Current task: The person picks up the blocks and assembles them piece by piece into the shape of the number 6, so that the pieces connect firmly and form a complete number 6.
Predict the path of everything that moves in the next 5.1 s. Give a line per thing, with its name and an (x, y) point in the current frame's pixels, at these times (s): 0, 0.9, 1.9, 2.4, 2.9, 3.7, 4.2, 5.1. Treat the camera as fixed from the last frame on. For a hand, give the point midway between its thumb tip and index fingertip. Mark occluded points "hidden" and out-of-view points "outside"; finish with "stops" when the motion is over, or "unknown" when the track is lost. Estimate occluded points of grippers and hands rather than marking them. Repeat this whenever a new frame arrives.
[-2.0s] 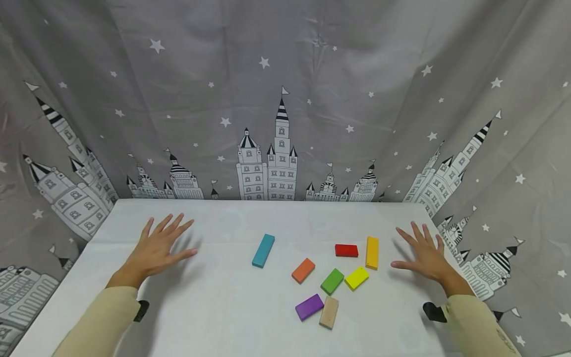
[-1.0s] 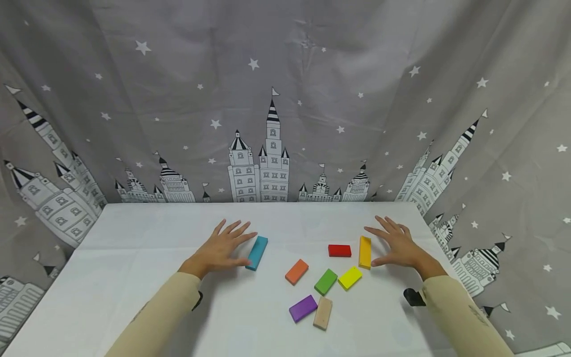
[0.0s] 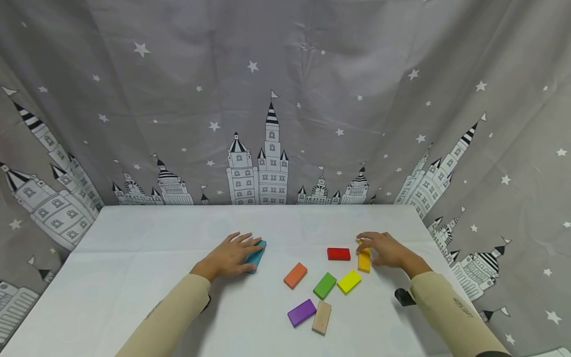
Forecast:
long golden-yellow block: (364, 258) (365, 259) (368, 260) (366, 252) (344, 240) (301, 231) (286, 233) (273, 232)
right hand: (352, 258) (354, 258) (357, 260) (354, 252) (333, 242) (291, 232) (277, 233) (265, 232)

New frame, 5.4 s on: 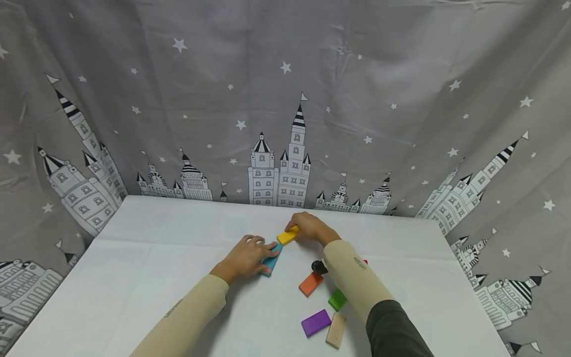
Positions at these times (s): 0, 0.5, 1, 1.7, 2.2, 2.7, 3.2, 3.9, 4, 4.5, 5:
red block: (366, 262) (366, 262) (366, 262) (366, 262) (360, 267) (360, 267) (354, 267) (327, 266) (322, 267) (298, 275) (282, 283)
right hand: (280, 235) (278, 235) (288, 231) (324, 251) (342, 266) (341, 266) (335, 266) (309, 266) (303, 267) (282, 274) (266, 282)

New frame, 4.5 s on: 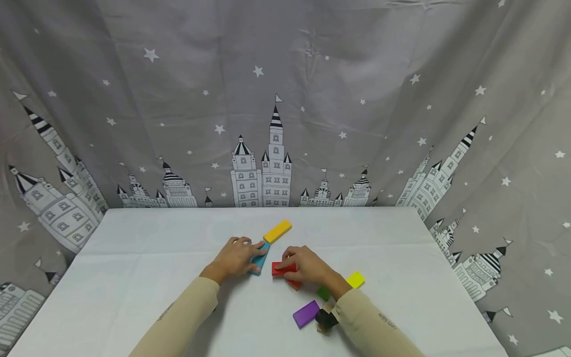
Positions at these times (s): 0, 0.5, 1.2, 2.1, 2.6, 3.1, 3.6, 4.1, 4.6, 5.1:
red block: (284, 269) (269, 279) stops
right hand: (270, 272) (255, 280) (251, 284) (250, 283) (272, 278) (288, 281) (285, 280) (280, 281) (275, 281) (273, 281)

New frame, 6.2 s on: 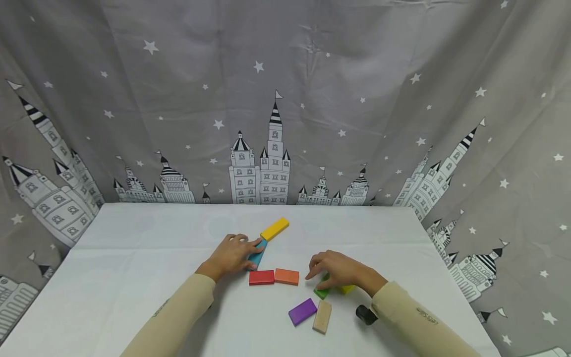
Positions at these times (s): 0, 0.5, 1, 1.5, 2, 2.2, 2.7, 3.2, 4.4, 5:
green block: (323, 289) (326, 288) (322, 287) (315, 286) (311, 286) (311, 285) (310, 285) (311, 286) stops
right hand: (300, 284) (312, 290) (306, 290) (298, 290) (293, 288) (293, 286) (293, 284) (299, 288) stops

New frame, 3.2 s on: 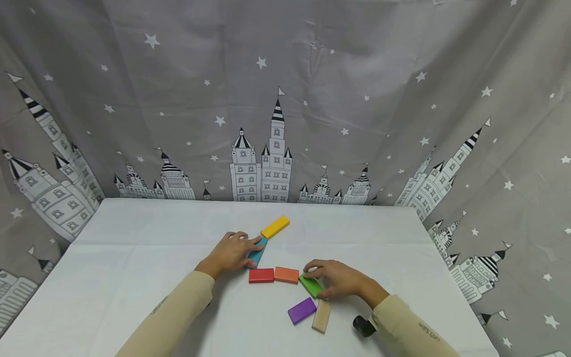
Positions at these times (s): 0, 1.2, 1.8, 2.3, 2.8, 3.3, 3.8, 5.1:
right hand: (299, 287) (298, 288) (296, 290) (296, 291) (296, 290) (288, 312) (281, 321) (283, 317)

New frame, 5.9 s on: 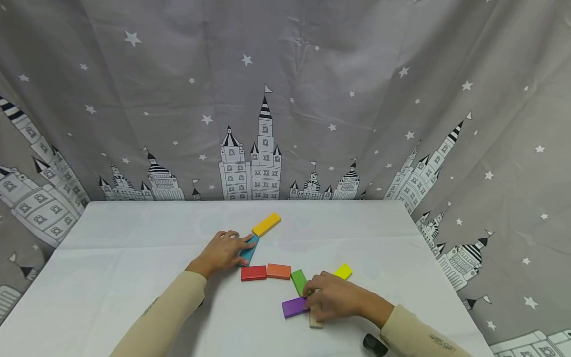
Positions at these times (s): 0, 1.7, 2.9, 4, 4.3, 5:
natural wood block: (316, 317) (319, 318) (293, 307) (260, 309) (257, 315) (258, 315)
right hand: (298, 313) (308, 317) (281, 303) (247, 307) (244, 314) (243, 318)

